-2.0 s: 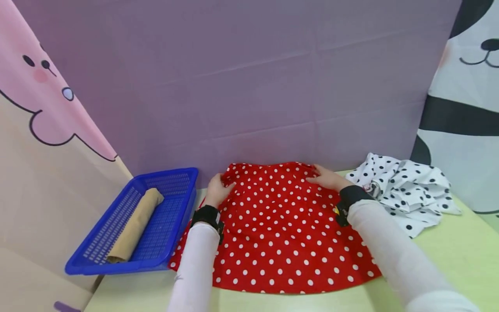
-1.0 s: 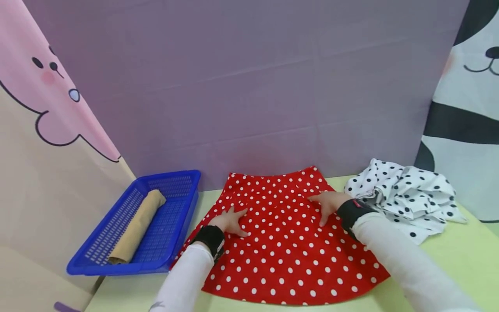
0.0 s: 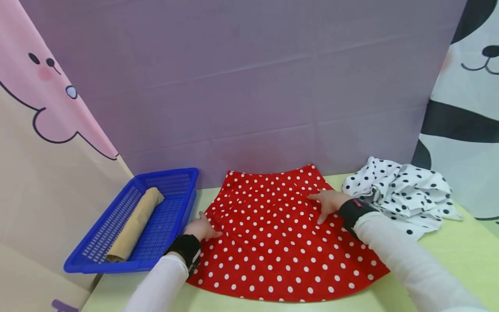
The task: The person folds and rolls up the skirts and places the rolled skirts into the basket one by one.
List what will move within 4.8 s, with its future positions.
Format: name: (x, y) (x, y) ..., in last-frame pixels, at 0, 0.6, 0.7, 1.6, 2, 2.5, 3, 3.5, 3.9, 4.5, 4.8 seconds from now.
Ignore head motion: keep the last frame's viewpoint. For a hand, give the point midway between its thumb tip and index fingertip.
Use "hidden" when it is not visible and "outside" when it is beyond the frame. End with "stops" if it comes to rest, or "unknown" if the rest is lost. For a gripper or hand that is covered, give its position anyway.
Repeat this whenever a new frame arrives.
red skirt with white polka dots: (281, 236) (281, 236) (281, 236) (292, 243) (298, 247) (305, 241) (322, 236) (313, 241) (293, 244) stops
left hand: (211, 223) (204, 229) (205, 225) (247, 192) (272, 210) (266, 226) (322, 217) (298, 247) (265, 248) (319, 236) (348, 270)
right hand: (313, 210) (314, 210) (314, 209) (248, 179) (254, 192) (275, 178) (310, 175) (318, 202) (304, 202) (309, 201) (311, 199)

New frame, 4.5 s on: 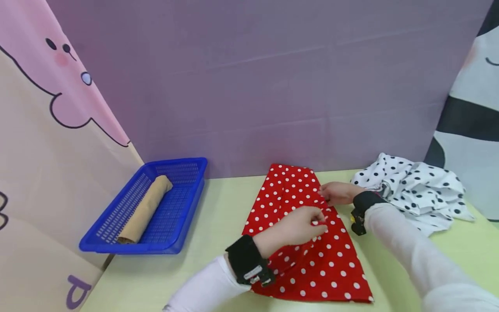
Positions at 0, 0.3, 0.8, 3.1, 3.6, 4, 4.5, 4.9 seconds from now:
left hand: (325, 230) (352, 265) (355, 292) (291, 220) (283, 220) (283, 221) (274, 229) (273, 234)

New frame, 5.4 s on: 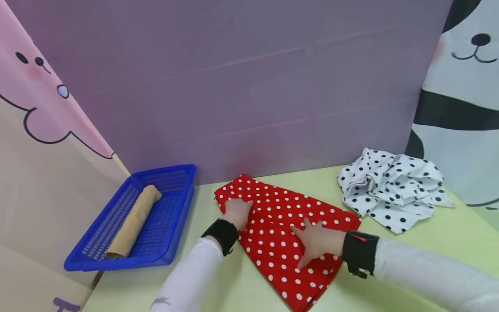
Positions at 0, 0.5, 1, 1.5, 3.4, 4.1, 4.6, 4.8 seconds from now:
red skirt with white polka dots: (285, 235) (283, 229) (280, 221) (275, 216) (277, 230) (279, 235) (284, 228) (286, 222)
left hand: (251, 222) (250, 226) (254, 239) (263, 239) (282, 270) (271, 279) (285, 267) (291, 260)
right hand: (297, 248) (300, 240) (309, 223) (306, 208) (311, 213) (305, 245) (309, 230) (312, 224)

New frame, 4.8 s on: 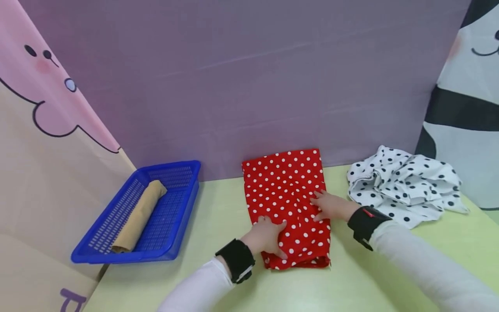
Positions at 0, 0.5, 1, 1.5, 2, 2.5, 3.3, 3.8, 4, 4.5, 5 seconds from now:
red skirt with white polka dots: (288, 207) (290, 206) (289, 206) (288, 205) (288, 202) (286, 200) (284, 198) (284, 196) (284, 195) stops
left hand: (287, 241) (288, 239) (296, 264) (293, 266) (292, 259) (283, 249) (290, 239) (291, 245) (292, 245) (292, 234) (291, 224)
right hand: (313, 212) (305, 248) (305, 249) (313, 263) (313, 263) (312, 252) (319, 238) (318, 232) (317, 231) (314, 235) (312, 233)

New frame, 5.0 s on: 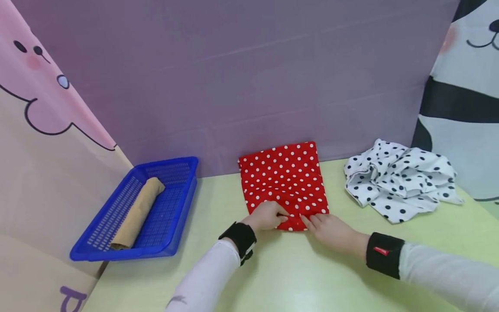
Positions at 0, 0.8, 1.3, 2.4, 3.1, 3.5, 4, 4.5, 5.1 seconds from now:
red skirt with white polka dots: (283, 187) (282, 185) (279, 190) (280, 189) (280, 186) (280, 186) (284, 195) (285, 198) (287, 199)
right hand: (311, 227) (306, 216) (305, 214) (306, 217) (303, 217) (299, 212) (302, 211) (302, 223) (301, 221)

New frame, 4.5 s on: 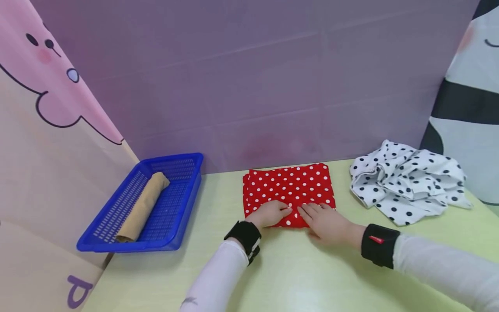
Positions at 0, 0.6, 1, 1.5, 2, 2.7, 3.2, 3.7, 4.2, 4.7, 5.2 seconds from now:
red skirt with white polka dots: (288, 197) (291, 198) (291, 201) (290, 202) (289, 202) (291, 203) (290, 205) (289, 210) (288, 212) stops
left hand: (293, 212) (289, 220) (291, 219) (291, 216) (291, 215) (292, 219) (292, 216) (291, 216) (294, 225) (292, 229) (292, 230)

